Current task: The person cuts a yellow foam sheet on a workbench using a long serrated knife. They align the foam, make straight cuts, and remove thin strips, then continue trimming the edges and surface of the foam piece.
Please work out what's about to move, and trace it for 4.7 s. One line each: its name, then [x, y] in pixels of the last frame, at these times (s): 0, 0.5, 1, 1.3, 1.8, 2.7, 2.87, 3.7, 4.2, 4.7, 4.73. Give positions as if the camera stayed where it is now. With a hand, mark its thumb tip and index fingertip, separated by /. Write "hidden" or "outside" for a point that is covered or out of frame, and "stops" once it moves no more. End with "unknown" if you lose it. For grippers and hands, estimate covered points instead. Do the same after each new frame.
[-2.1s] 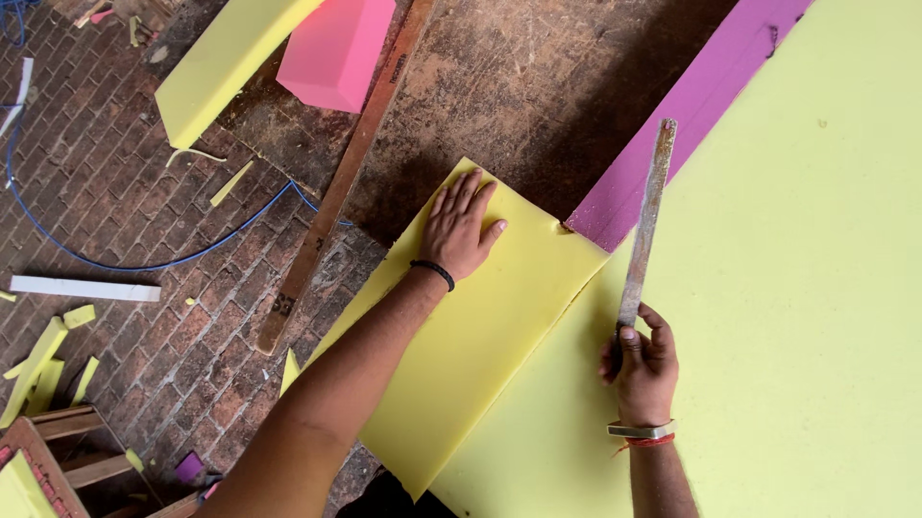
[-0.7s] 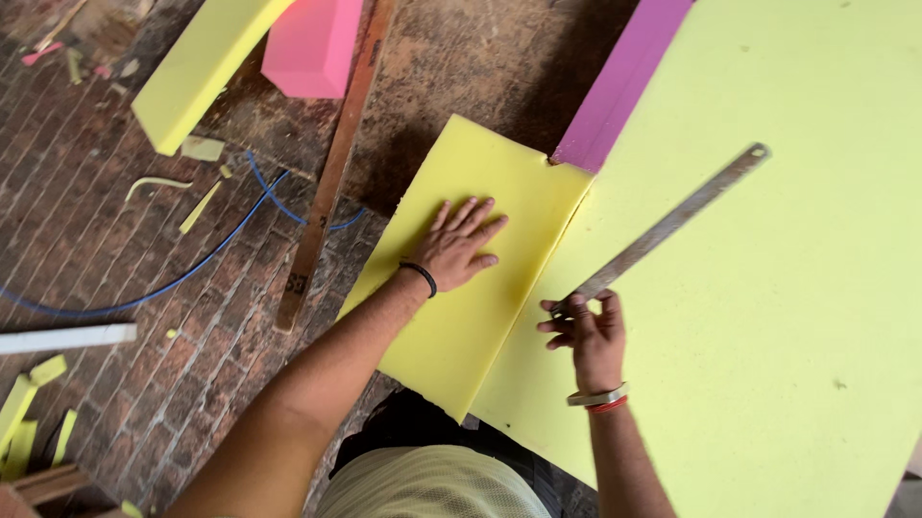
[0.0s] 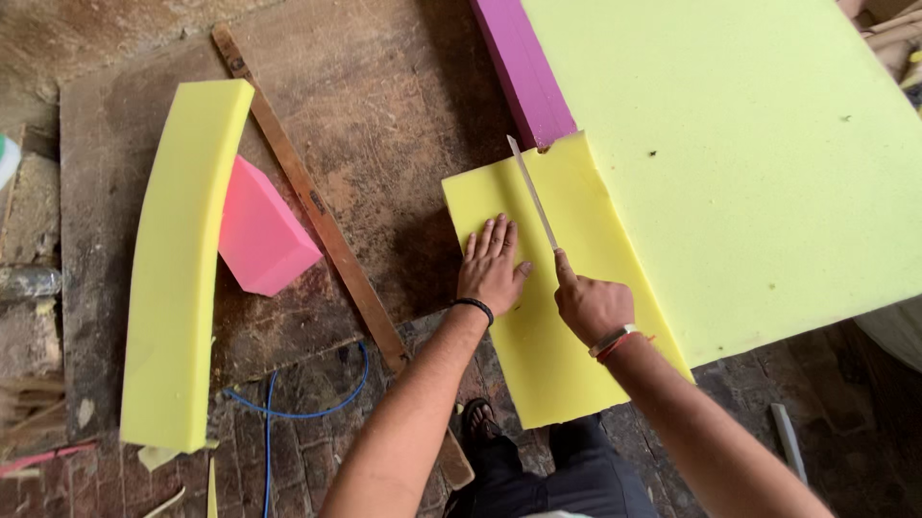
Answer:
long serrated knife blade: [534, 197] [533, 203] [533, 187] [551, 234] [573, 305] [681, 435] [696, 462] [702, 247] [669, 229] stops
jagged yellow foam offcut: hidden hidden hidden hidden [589, 254] [596, 254] [597, 261] [533, 205] [504, 225] [502, 232] [502, 233]
left hand: [529, 262]/[509, 220] [534, 256]/[514, 214] [529, 253]/[514, 213] [526, 253]/[511, 214] [537, 259]/[525, 217] [620, 323]/[660, 296] [613, 303]/[633, 284] [546, 176]/[544, 162] [568, 263]/[560, 256] [567, 267]/[558, 268] [567, 266]/[558, 267]
right hand: [564, 285]/[560, 250] [553, 275]/[551, 250] [553, 285]/[562, 253] [571, 329]/[579, 295] [610, 412]/[605, 364] outside outside [682, 330]/[678, 318] [667, 294]/[660, 288] stops

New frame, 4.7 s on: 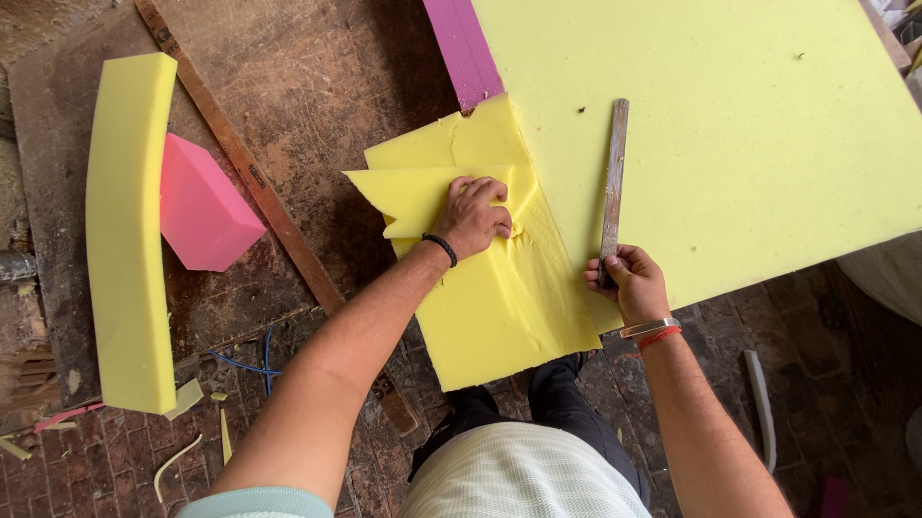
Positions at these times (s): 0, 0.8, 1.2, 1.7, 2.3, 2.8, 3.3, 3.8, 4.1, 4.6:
long serrated knife blade: [614, 187] [610, 189] [608, 190] [519, 196] [505, 234] [495, 210] [523, 206] [504, 182] [518, 199] [685, 297]
jagged yellow foam offcut: [444, 199] [442, 191] [440, 193] [454, 177] [445, 168] [432, 160] [335, 180] [303, 503] outside hidden
left hand: [509, 230]/[500, 231] [505, 191]/[498, 184] [514, 192]/[505, 184] [434, 155]/[439, 154] [429, 154]/[436, 151] [408, 157]/[419, 149] [278, 208]/[289, 192] [283, 478]/[268, 470] [380, 412]/[357, 397] [478, 298]/[506, 292]
right hand: [612, 255]/[606, 250] [610, 256]/[604, 251] [611, 259]/[604, 254] [544, 250]/[539, 248] [515, 282]/[513, 284] [512, 265]/[512, 268] [559, 279]/[553, 277] [549, 247]/[545, 246] [556, 275]/[559, 269] [632, 379]/[635, 373]

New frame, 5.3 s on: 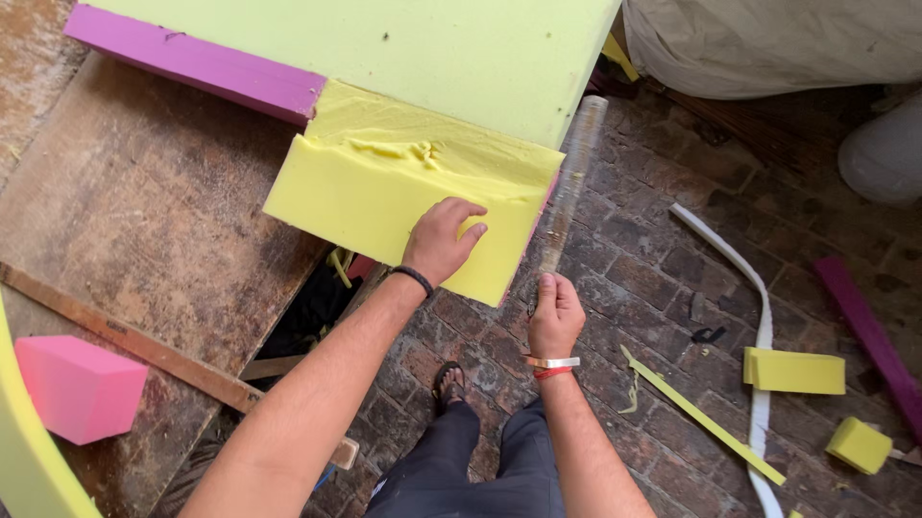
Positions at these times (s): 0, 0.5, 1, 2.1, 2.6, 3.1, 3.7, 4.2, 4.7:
long serrated knife blade: [571, 190] [545, 213] [533, 214] [513, 219] [505, 241] [499, 218] [479, 231] [467, 208] [449, 222]
rectangular yellow foam slice: hidden hidden hidden [518, 230] [497, 228] [483, 214] [454, 214] [425, 205] [406, 199]
left hand: [480, 228]/[478, 214] [480, 226]/[481, 207] [481, 221]/[483, 203] [532, 228]/[524, 203] [487, 212]/[481, 190] [474, 197]/[467, 180] [429, 189]/[422, 182] [391, 173]/[380, 169] [366, 163]/[355, 158]
right hand: [546, 281]/[539, 278] [524, 275]/[544, 252] [512, 290]/[530, 268] [487, 310]/[504, 292] [474, 311]/[495, 289] [467, 296]/[485, 274] [448, 300]/[468, 277] [438, 286]/[456, 264] [420, 293]/[438, 271]

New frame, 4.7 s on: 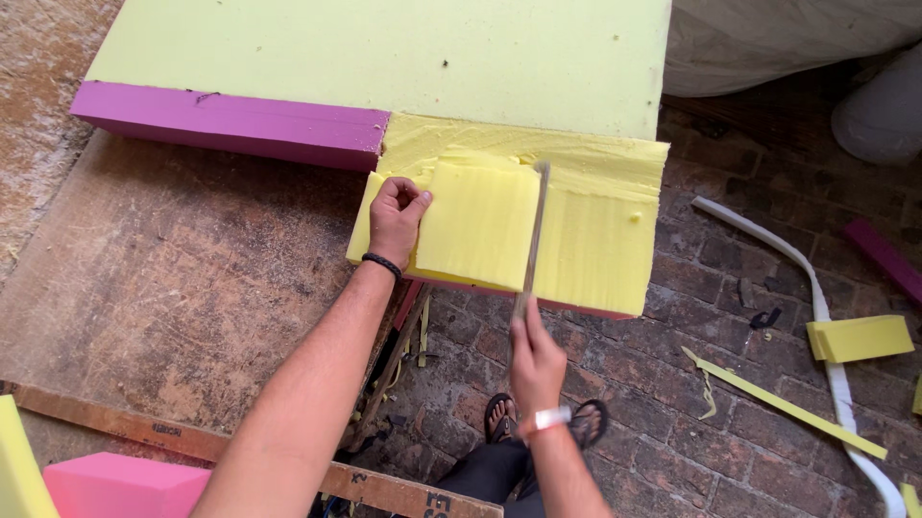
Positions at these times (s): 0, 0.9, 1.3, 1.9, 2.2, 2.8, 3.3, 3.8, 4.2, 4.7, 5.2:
long serrated knife blade: [534, 237] [502, 298] [490, 297] [476, 299] [475, 255] [455, 245] [442, 196] [437, 177] [407, 276] [392, 240] [431, 256]
rectangular yellow foam slice: [477, 224] [466, 222] [478, 215] [489, 214] [405, 214] [392, 208] [358, 187] [442, 258] [362, 180] [299, 174] [249, 183]
left hand: [429, 193]/[418, 190] [395, 183]/[388, 182] [402, 181]/[396, 179] [407, 179]/[402, 177] [305, 176]/[295, 172] [280, 173]/[276, 169] [227, 149]/[224, 144] [415, 278]/[422, 216] [325, 185]/[339, 169] [241, 160]/[251, 147] [186, 191]/[201, 181]
right hand: [518, 319]/[531, 293] [490, 330]/[506, 301] [485, 318]/[498, 290] [470, 318]/[486, 287] [458, 321]/[475, 293] [437, 306]/[452, 277] [427, 287]/[442, 260] [428, 314]/[438, 294] [403, 295]/[417, 268] [380, 309]/[397, 280] [417, 359]/[450, 321]

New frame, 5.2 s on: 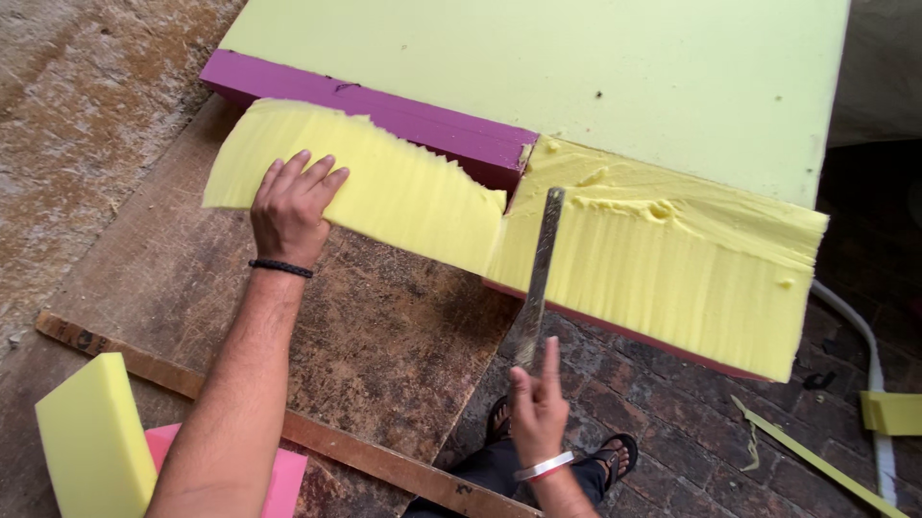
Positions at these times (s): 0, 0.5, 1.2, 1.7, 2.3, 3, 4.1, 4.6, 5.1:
long serrated knife blade: [540, 276] [649, 296] outside [652, 211] [631, 225] [627, 224] [605, 249] [818, 270] [775, 253]
rectangular yellow foam slice: [363, 176] [265, 129] [897, 352] outside stops
small yellow foam scrap: hidden hidden hidden hidden hidden [625, 215] hidden [579, 200] [793, 331]
left hand: [324, 179]/[339, 171] [200, 160]/[200, 142] [866, 410]/[902, 353] [581, 237]/[543, 201] [563, 236]/[537, 200] [574, 244]/[555, 199] [554, 232]/[543, 180] [555, 199]/[569, 192] [753, 283]/[731, 224]
right hand: [515, 377]/[551, 344] [624, 391]/[634, 370] outside [667, 288]/[673, 262] [640, 284]/[641, 256] [612, 278]/[625, 259] [607, 344]/[625, 308] [801, 348]/[780, 354] [755, 316]/[747, 326]

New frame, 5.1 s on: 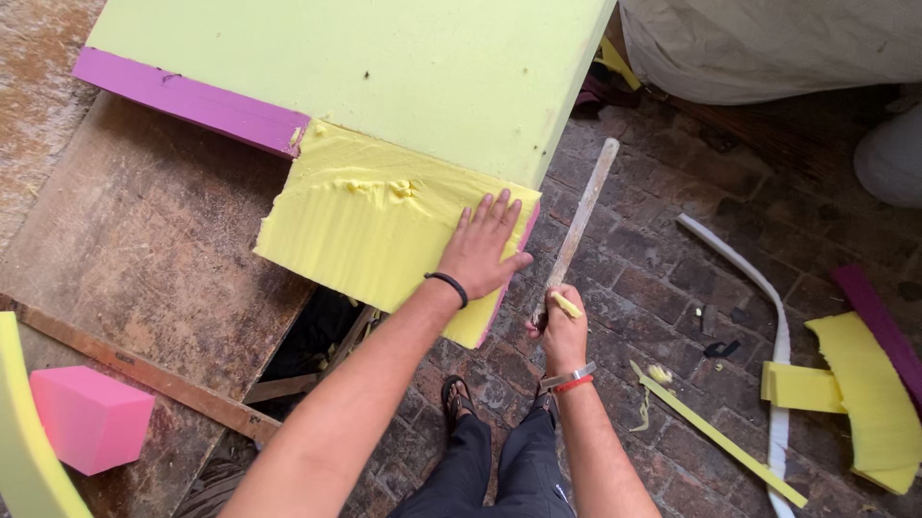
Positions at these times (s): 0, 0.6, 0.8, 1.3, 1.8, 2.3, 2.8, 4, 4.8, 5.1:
long serrated knife blade: [579, 226] [638, 208] [559, 194] [570, 180] [526, 104] [306, 83] [304, 143] [358, 171] [368, 241] hidden
small yellow foam scrap: [566, 304] [571, 299] [535, 292] [556, 255] [524, 213] [494, 172] stops
left hand: [529, 257]/[517, 200] [378, 271]/[350, 250] [353, 252]/[313, 238] [352, 162]/[293, 155] [406, 162]/[355, 149] [404, 148]/[341, 149] [399, 156]/[341, 146] [454, 168]/[395, 167] [366, 381]/[349, 383] [337, 394]/[318, 386]
right hand: [555, 288]/[549, 297] [561, 283]/[554, 289] [531, 276]/[523, 284] [556, 253]/[548, 271] [516, 188]/[510, 202] [384, 113]/[373, 116] [383, 141]/[371, 141] [432, 156]/[420, 154] [440, 243]/[421, 246] [440, 225]/[421, 220]

